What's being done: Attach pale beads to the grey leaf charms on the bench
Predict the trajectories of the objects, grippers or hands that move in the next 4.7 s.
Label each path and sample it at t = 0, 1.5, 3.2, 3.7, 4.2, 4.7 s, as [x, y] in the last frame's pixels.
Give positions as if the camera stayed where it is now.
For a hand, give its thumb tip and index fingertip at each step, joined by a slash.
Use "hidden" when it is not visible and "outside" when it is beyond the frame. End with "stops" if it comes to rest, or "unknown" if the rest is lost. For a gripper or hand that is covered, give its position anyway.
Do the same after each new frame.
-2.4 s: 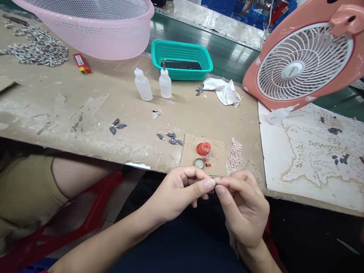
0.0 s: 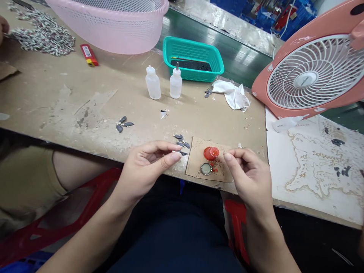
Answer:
grey leaf charm: [183, 153] [209, 181] hidden [121, 114] stops
left hand: [183, 155]/[181, 149] [206, 184]/[216, 183] unknown
right hand: [226, 155]/[224, 159] [214, 181]/[209, 183] [245, 174]/[243, 174] [240, 193]/[240, 191] [224, 182]/[223, 177] [218, 176]/[215, 178]

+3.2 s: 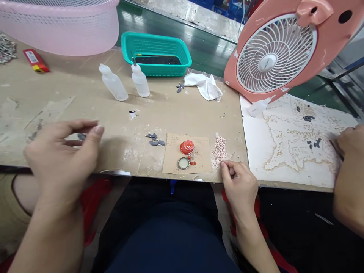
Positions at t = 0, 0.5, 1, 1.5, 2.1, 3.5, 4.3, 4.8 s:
grey leaf charm: [154, 143] [154, 143] [154, 143] [154, 143] [154, 143] [142, 147] [151, 156] [168, 169]
right hand: [223, 164]/[222, 164] [212, 183]/[209, 182] [193, 176]/[190, 171] [187, 171]/[184, 173] [186, 173]/[183, 169] [192, 147]/[191, 149] [199, 154]/[199, 154] [204, 168]/[203, 168]

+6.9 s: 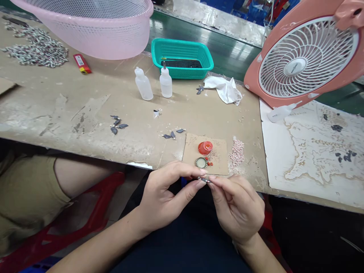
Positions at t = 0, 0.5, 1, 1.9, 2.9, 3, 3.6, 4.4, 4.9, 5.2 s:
grey leaf charm: [205, 180] [160, 138] [117, 127] hidden hidden hidden hidden hidden hidden hidden
grey leaf charm: [167, 136] [167, 136] [167, 136] [167, 136] [167, 136] [167, 136] [164, 136] [165, 141] [172, 147] [182, 155]
small pale bead: hidden hidden hidden [237, 185] [218, 174] [215, 174] [217, 147] [211, 146] [210, 145] [218, 151]
left hand: [199, 184]/[205, 176] [155, 133]/[156, 129] [131, 127]/[131, 113] [237, 189]/[234, 192] [214, 178]/[216, 182] [210, 178]/[214, 182] [164, 135]/[163, 137] [164, 143]/[167, 138] [171, 150]/[173, 143] [181, 158]/[181, 152]
right hand: [213, 184]/[211, 178] [234, 169]/[233, 162] [236, 172]/[233, 168] [240, 187]/[237, 185] [222, 175]/[219, 174] [219, 175]/[216, 177] [220, 148]/[220, 152] [213, 147]/[215, 150] [213, 148]/[214, 150] [220, 150]/[219, 155]

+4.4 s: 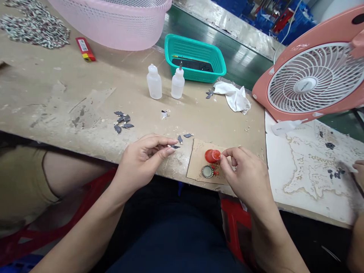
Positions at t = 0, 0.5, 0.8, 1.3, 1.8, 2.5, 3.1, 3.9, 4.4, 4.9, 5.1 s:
grey leaf charm: [175, 146] [183, 154] [197, 165] [226, 190] [229, 194] [226, 193] [224, 190] [197, 159] hidden hidden hidden
small pale bead: [220, 155] [220, 154] [233, 164] [232, 189] hidden hidden hidden hidden hidden hidden hidden
left hand: [175, 149]/[179, 143] [183, 156]/[185, 150] [195, 168]/[197, 163] [224, 194]/[232, 191] [227, 198]/[238, 198] [223, 196]/[237, 201] [219, 190]/[236, 193] [185, 161]/[195, 158] unknown
right hand: [223, 156]/[223, 159] [224, 157]/[223, 159] [235, 163]/[233, 167] [235, 190]/[234, 194] [234, 193]/[233, 198] [229, 193]/[227, 198] [228, 192]/[224, 189] [247, 183]/[243, 176] [245, 162]/[242, 159] [253, 167]/[247, 166] [259, 169]/[251, 166]

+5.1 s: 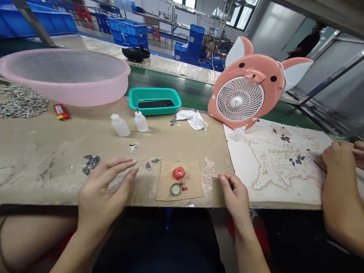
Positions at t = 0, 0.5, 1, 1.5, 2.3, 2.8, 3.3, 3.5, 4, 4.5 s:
grey leaf charm: [148, 165] [148, 165] [148, 165] [148, 165] [148, 165] [148, 165] [146, 167] [145, 168] [143, 171] [143, 171]
left hand: [137, 171]/[137, 163] [203, 202]/[207, 204] [195, 200]/[196, 209] [192, 204]/[191, 216] [183, 200]/[181, 208] [178, 199]/[178, 207] [150, 172]/[152, 170] [149, 169]/[151, 170] [143, 172]/[148, 165] [145, 175]/[145, 168]
right hand: [222, 177]/[219, 177] [213, 194]/[208, 196] [198, 203]/[195, 195] [197, 207]/[190, 203] [188, 204]/[184, 204] [184, 203]/[181, 202] [188, 177]/[187, 179] [186, 174]/[187, 178] stops

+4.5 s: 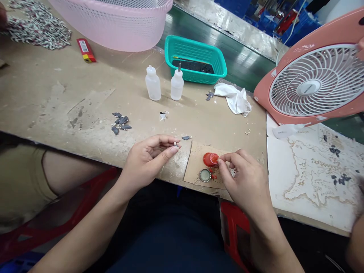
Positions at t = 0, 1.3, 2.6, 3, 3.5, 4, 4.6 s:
grey leaf charm: [177, 145] [215, 192] [215, 191] [218, 191] hidden hidden hidden
left hand: [179, 149]/[179, 142] [217, 196]/[213, 192] [218, 197]/[219, 193] [217, 190]/[216, 194] unknown
right hand: [222, 161]/[220, 163] [223, 194]/[221, 195] [220, 190]/[217, 190] [223, 193]/[218, 194] [262, 182]/[258, 176] [260, 188]/[255, 188] [235, 208]/[238, 204]

